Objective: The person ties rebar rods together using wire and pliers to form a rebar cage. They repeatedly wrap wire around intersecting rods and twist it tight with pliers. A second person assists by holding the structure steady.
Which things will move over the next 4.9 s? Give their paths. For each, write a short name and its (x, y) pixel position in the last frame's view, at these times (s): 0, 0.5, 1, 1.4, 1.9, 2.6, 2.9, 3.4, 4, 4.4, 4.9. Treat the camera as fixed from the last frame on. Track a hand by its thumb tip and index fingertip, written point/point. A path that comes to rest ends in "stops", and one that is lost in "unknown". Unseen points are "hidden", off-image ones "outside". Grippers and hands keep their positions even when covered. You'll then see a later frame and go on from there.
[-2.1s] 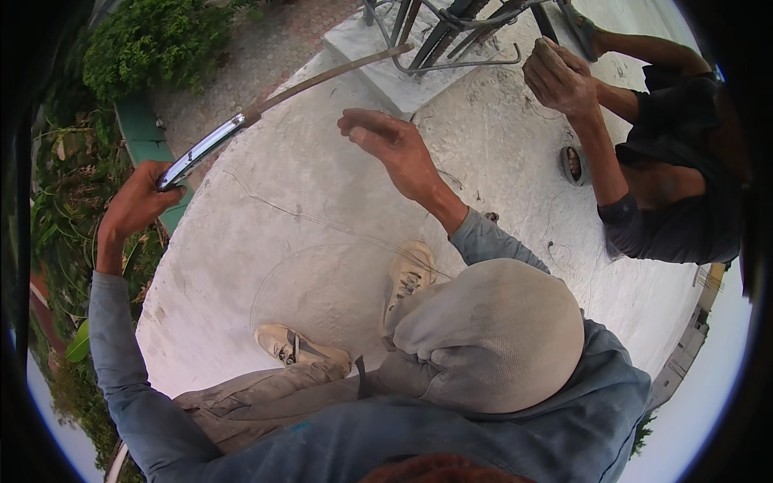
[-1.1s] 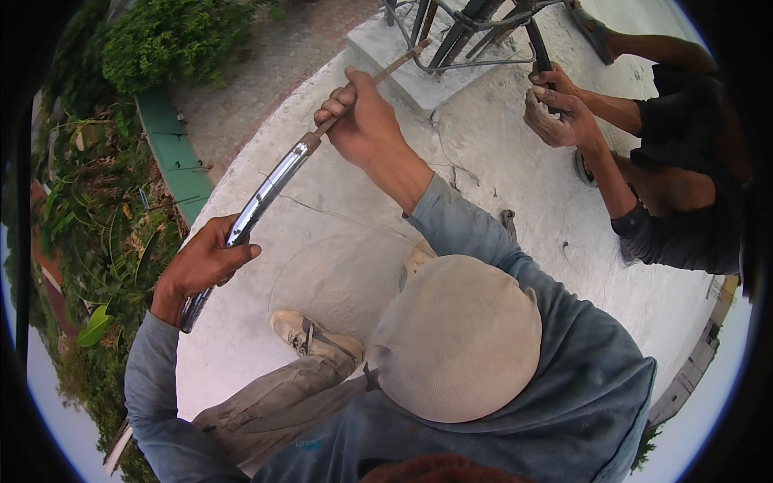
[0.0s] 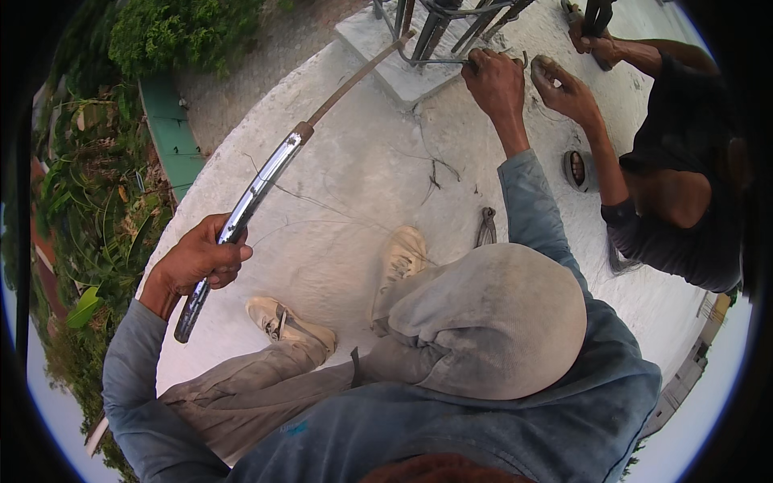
rebar bending bar with chrome handle: (291, 144) (294, 149) (293, 148) (280, 166) (287, 177) (281, 168) (280, 162) (270, 152) (262, 141) (229, 187) (208, 143)
left hand: (251, 253)/(232, 246) (256, 263)/(237, 253) (256, 252)/(238, 246) (258, 255)/(240, 248) (273, 257)/(257, 249) (266, 232)/(242, 233) (255, 218)/(238, 220) (243, 203)/(226, 203) (225, 166)/(215, 163) (200, 203)/(190, 201) (183, 179)/(178, 180)
right hand: (467, 66)/(471, 59) (481, 80)/(483, 71) (328, 108)/(306, 128) (293, 102)/(302, 136) (301, 106)/(317, 134) (297, 104)/(311, 131) (295, 98)/(304, 121) (279, 107)/(286, 129) (276, 107)/(274, 127) (230, 171)/(231, 178) (202, 131)/(198, 139)

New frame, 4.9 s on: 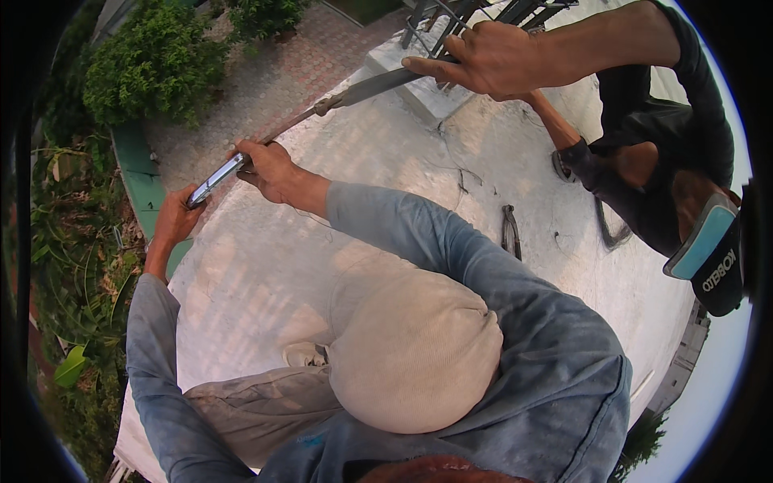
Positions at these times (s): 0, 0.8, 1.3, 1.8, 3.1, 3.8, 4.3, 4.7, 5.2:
rebar bending bar with chrome handle: (239, 159) (276, 77) (283, 65) (323, 125) (362, 127) (369, 133) stops
dark metal pliers: (510, 232) (510, 232) (510, 232) (510, 232) (510, 232) (511, 229) (490, 203) (535, 260) (514, 245)
left hand: (206, 200)/(199, 202) (230, 110)/(229, 102) (232, 96)/(234, 83) (301, 178)/(288, 177) (333, 194)/(338, 221) (334, 192)/(346, 223) stops
right hand: (238, 144)/(233, 153) (282, 65)/(284, 61) (293, 50)/(286, 52) (315, 95)/(316, 115) (339, 120)/(342, 132) (501, 250)/(518, 236) (490, 217)/(488, 202) (533, 268)/(530, 244) (514, 254)/(517, 233)

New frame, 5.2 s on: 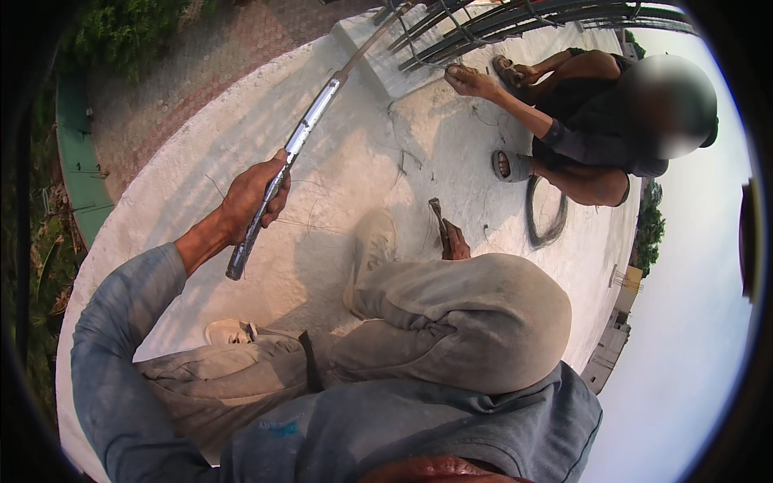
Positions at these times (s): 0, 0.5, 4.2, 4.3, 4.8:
rebar bending bar with chrome handle: (326, 94) (323, 93) (340, 102) stops
left hand: (280, 150)/(284, 187) (275, 150)/(281, 185) (308, 157)/(308, 193) stops
right hand: (442, 240)/(448, 221) (354, 128)/(334, 131) unknown

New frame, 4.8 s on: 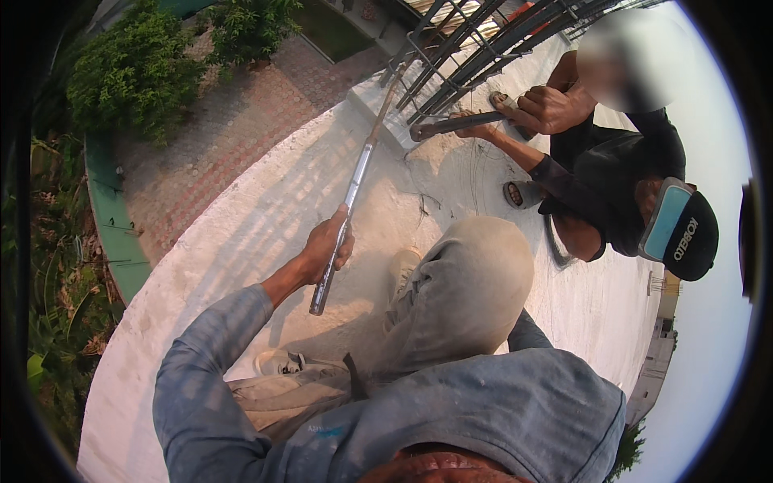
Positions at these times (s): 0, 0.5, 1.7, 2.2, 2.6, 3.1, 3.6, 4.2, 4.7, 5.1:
rebar bending bar with chrome handle: (364, 158) (363, 157) (354, 162) (354, 163) (350, 165) (324, 210) (296, 202) (304, 159) (290, 128) (286, 102)
left hand: (344, 205)/(347, 234) (342, 205)/(345, 234) (340, 215)/(336, 240) (349, 221)/(337, 239) (350, 221)/(332, 235) (336, 264)/(324, 280) (286, 257)/(273, 274) (260, 205)/(245, 216) (239, 162)/(222, 169) (230, 127)/(213, 129)

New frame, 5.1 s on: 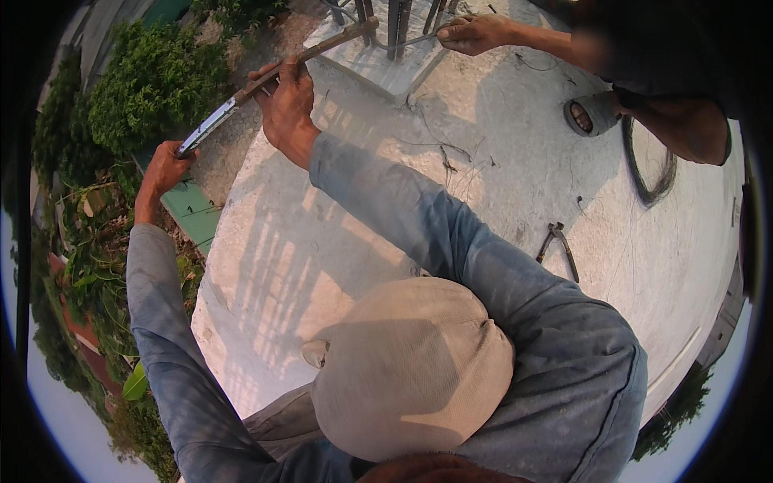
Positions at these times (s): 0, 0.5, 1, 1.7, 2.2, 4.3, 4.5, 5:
rebar bending bar with chrome handle: (230, 106) (289, 163) (289, 167) (303, 176) (329, 180) (328, 185) (298, 174) (306, 179)
left hand: (198, 153)/(184, 164) (277, 227)/(272, 241) (271, 229)/(258, 248) (290, 260)/(285, 280) (337, 282)/(320, 298) (335, 265)/(332, 270) (287, 252)/(286, 257) (298, 263)/(291, 271)
right hand: (293, 55)/(279, 67) (330, 87)/(319, 104) (326, 85)/(314, 103) (339, 85)/(327, 106) (358, 87)/(343, 109) (364, 94)/(346, 123) (348, 93)/(327, 116) (358, 92)/(334, 119)

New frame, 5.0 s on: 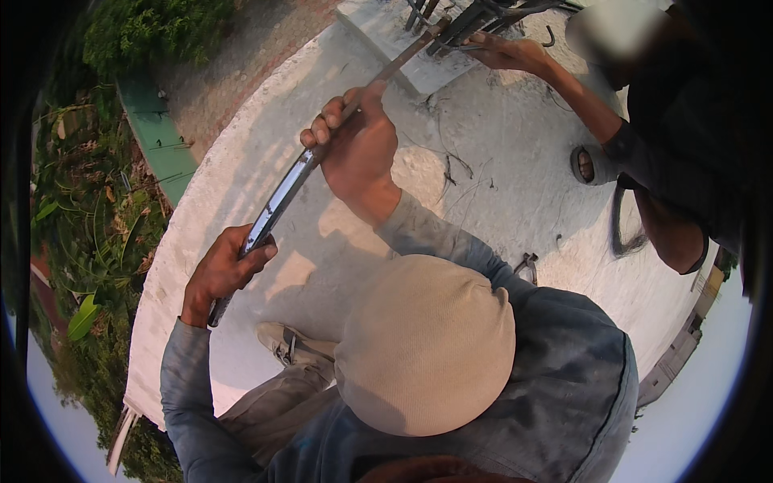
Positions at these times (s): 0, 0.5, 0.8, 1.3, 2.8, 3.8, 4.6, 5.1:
rebar bending bar with chrome handle: (304, 163) (332, 184) (339, 188) (264, 124) (228, 35) (336, 170) (357, 179) (282, 143)
left hand: (276, 250)/(267, 256) (318, 268)/(307, 279) (326, 270)/(314, 282) (233, 190)/(222, 191) (178, 55)/(178, 45) (338, 245)/(325, 265) (356, 250)/(344, 268) (285, 183)/(264, 205)
right hand: (389, 82)/(354, 104) (402, 91)/(371, 119) (409, 89)/(377, 118) (357, 57)/(319, 73) (278, 5)/(281, 11) (337, 100)/(365, 122) (352, 104)/(375, 124) (318, 150)/(330, 134)

